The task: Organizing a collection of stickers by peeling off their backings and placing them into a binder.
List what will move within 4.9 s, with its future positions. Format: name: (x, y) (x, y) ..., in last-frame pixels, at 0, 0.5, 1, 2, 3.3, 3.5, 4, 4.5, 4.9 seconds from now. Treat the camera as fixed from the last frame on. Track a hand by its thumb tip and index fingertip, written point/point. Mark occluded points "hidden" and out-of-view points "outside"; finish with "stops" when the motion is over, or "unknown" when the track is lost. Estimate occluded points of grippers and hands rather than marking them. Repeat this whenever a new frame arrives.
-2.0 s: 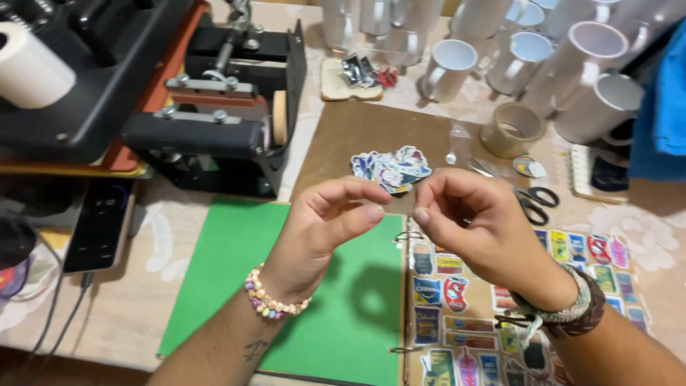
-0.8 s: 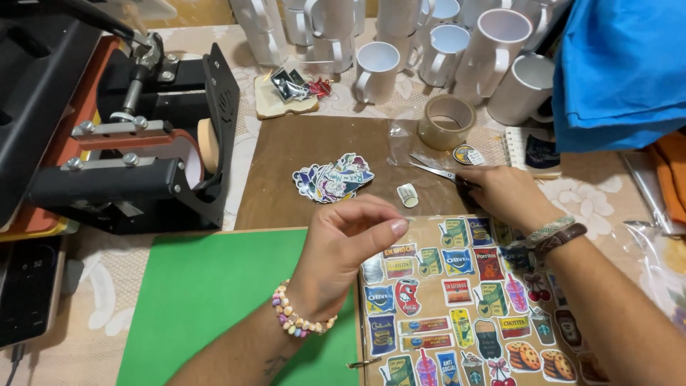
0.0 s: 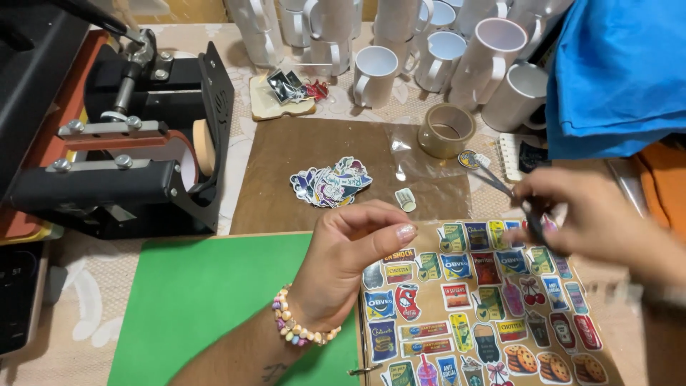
black-handled scissors: (517, 202) (441, 295) (438, 288) (432, 255) (427, 188) stops
Rick and Morty lettering sticker: hidden hidden hidden hidden hidden (315, 160) (343, 169) (328, 156) (352, 130)
strip of clear tape: (419, 226) (420, 224) (421, 222) (359, 127) hidden hidden hidden hidden hidden
left hand: (410, 236)/(405, 229) (408, 231)/(415, 220) (410, 229)/(417, 217) (390, 215)/(356, 132) (296, 164)/(177, 76) (300, 169)/(233, 93) (344, 195)/(296, 95) (333, 196)/(293, 95) (293, 189)/(224, 77)
right hand: (510, 243)/(517, 211) (408, 336)/(426, 306) (401, 326)/(422, 306) (451, 268)/(455, 255) (353, 194)/(355, 187) (358, 168)/(353, 155) (384, 197)/(379, 172) (380, 183)/(353, 179) (370, 138)/(376, 147)

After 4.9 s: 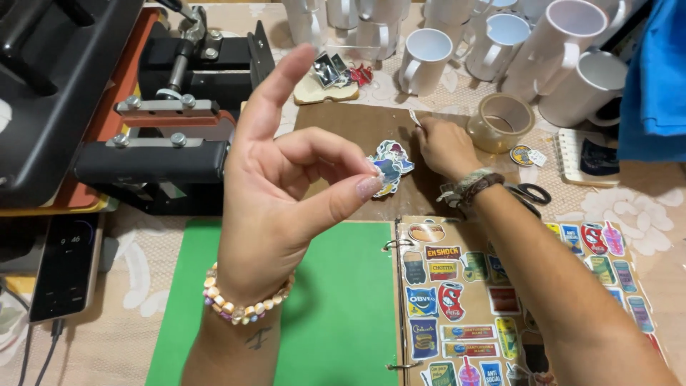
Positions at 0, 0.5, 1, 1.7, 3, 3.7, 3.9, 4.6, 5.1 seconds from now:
Rick and Morty lettering sticker: (415, 119) (351, 124) stops
dark blue and teal cartoon sticker: hidden hidden hidden hidden hidden hidden (399, 163) (434, 161) (438, 162)
left hand: (374, 181)/(304, 54) (365, 168)/(290, 44) (372, 173)/(295, 48) (376, 173)/(299, 42) (377, 178)/(301, 47) (376, 172)/(303, 49) (380, 171)/(304, 48) (436, 179)/(385, 84) (434, 166)/(381, 82)
right hand: (418, 128)/(423, 137) (366, 156)/(350, 141) (370, 180)/(383, 181) (355, 196)/(380, 192) (404, 181)/(395, 171) (401, 181)/(387, 172) (400, 174)/(395, 165) (452, 173)/(432, 152) (453, 178)/(433, 153)

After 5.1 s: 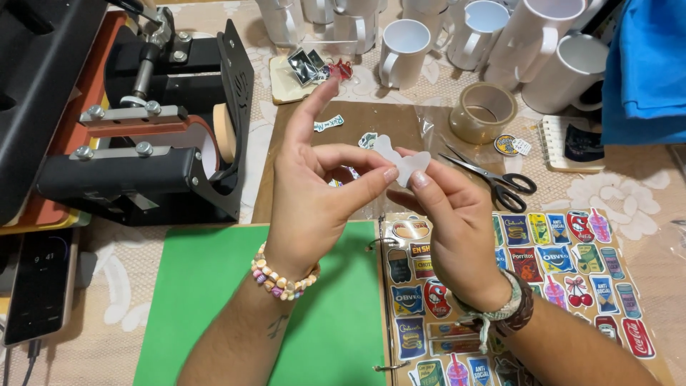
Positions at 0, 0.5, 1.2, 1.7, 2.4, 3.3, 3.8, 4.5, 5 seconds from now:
dark blue and teal cartoon sticker: (402, 161) (404, 163) (408, 167) (410, 172) (414, 168) (468, 246) (521, 144) hidden hidden
strip of clear tape: hidden hidden hidden hidden hidden hidden hidden (409, 148) (438, 158)
left hand: (395, 167)/(337, 81) (407, 170)/(337, 81) (409, 186)/(323, 67) (402, 187)/(318, 66) (399, 173)/(302, 56) (367, 159)/(305, 72) (369, 165)/(357, 121) (399, 190)/(409, 151) (375, 151)/(353, 93)
right hand: (418, 177)/(399, 151) (417, 179)/(399, 155) (437, 181)/(426, 166) (439, 185)/(427, 168) (431, 176)/(426, 162) (483, 271)/(481, 269) (513, 157)/(509, 148) (417, 158)/(414, 148) (439, 159)/(446, 164)

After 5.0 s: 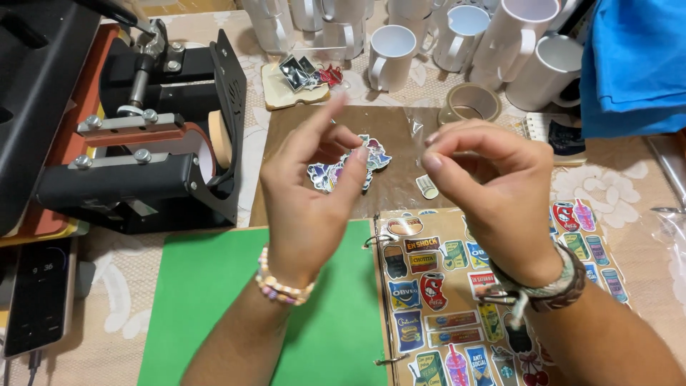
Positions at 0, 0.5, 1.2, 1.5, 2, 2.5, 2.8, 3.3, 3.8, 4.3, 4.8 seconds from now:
black-handled scissors: hidden hidden (470, 170) (474, 171) (493, 163) (446, 253) (436, 252) (437, 244) (438, 225) (441, 230) (465, 179)
strip of clear tape: (422, 153) (413, 169) (394, 168) (377, 160) (377, 160) (409, 180) (411, 180) (412, 181) (337, 81) (339, 85) (320, 71)
left hand: (363, 150)/(340, 95) (394, 175)/(393, 170) (389, 174)/(381, 168) (369, 164)/(363, 155) (368, 166)/(362, 160) (394, 189)/(397, 180) (395, 187)/(400, 179) (396, 189)/(399, 181) (377, 178)/(333, 89) (387, 191)/(333, 92) (379, 178)/(368, 152)
right hand: (423, 155)/(430, 159) (434, 181)/(437, 179) (498, 182)/(475, 159) (501, 187)/(483, 165) (517, 185)/(506, 149) (411, 286)/(424, 268) (401, 282)/(420, 269) (400, 272)/(424, 264) (466, 231)/(465, 223) (470, 231)/(463, 220) (482, 203)/(481, 169)

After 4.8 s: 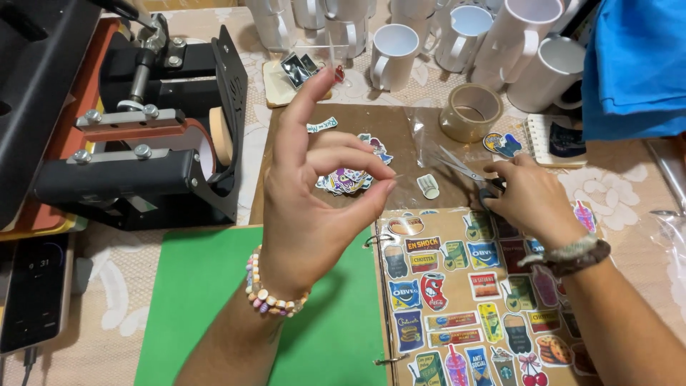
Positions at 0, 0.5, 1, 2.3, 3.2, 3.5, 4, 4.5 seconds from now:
black-handled scissors: (475, 178) (486, 187) stops
small blue character sticker: hidden hidden (395, 155) (400, 155) (398, 164) (411, 167) (519, 144) (515, 148)
strip of clear tape: (336, 64) hidden hidden hidden hidden hidden hidden (400, 158)
left hand: (391, 174)/(381, 148) (367, 160)/(357, 155) (367, 162)/(289, 71) (399, 167)/(346, 92) (412, 174)/(327, 70) (401, 162)/(343, 84) (385, 157)/(384, 143) (394, 165)/(396, 154)
right hand: (488, 203)/(487, 169) (384, 170)/(376, 155) (396, 159)/(393, 148) (426, 168)/(425, 177) (425, 180)/(428, 184) (429, 185)/(430, 185) (526, 149)/(525, 149) (447, 188)/(441, 176)

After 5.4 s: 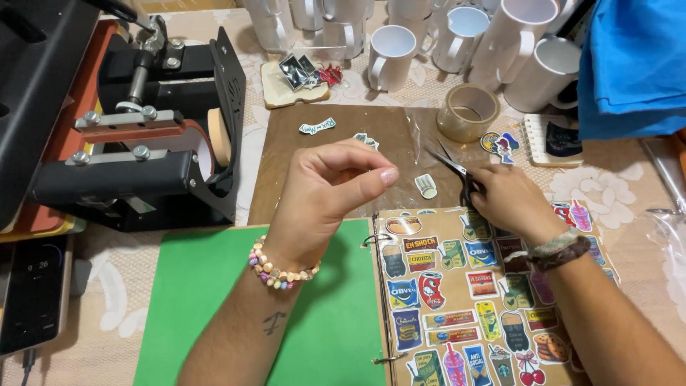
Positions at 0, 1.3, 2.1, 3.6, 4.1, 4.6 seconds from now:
black-handled scissors: (461, 173) (440, 248) (446, 236) (460, 172) stops
long die-cut sticker with white backing: hidden hidden hidden hidden (387, 145) (397, 158)
strip of clear tape: (402, 172) (423, 184) (414, 183) (379, 168) (374, 163) (382, 165)
left hand: (394, 177)/(390, 173) (410, 191)/(417, 182) (409, 187)/(407, 185) (375, 163)/(335, 86) (375, 166)/(335, 90) (382, 164)/(344, 94)
right hand: (475, 193)/(468, 166) (400, 281)/(421, 267) (410, 256)/(431, 250) (375, 174)/(367, 155) (406, 146)/(412, 152) (425, 160)/(428, 166)

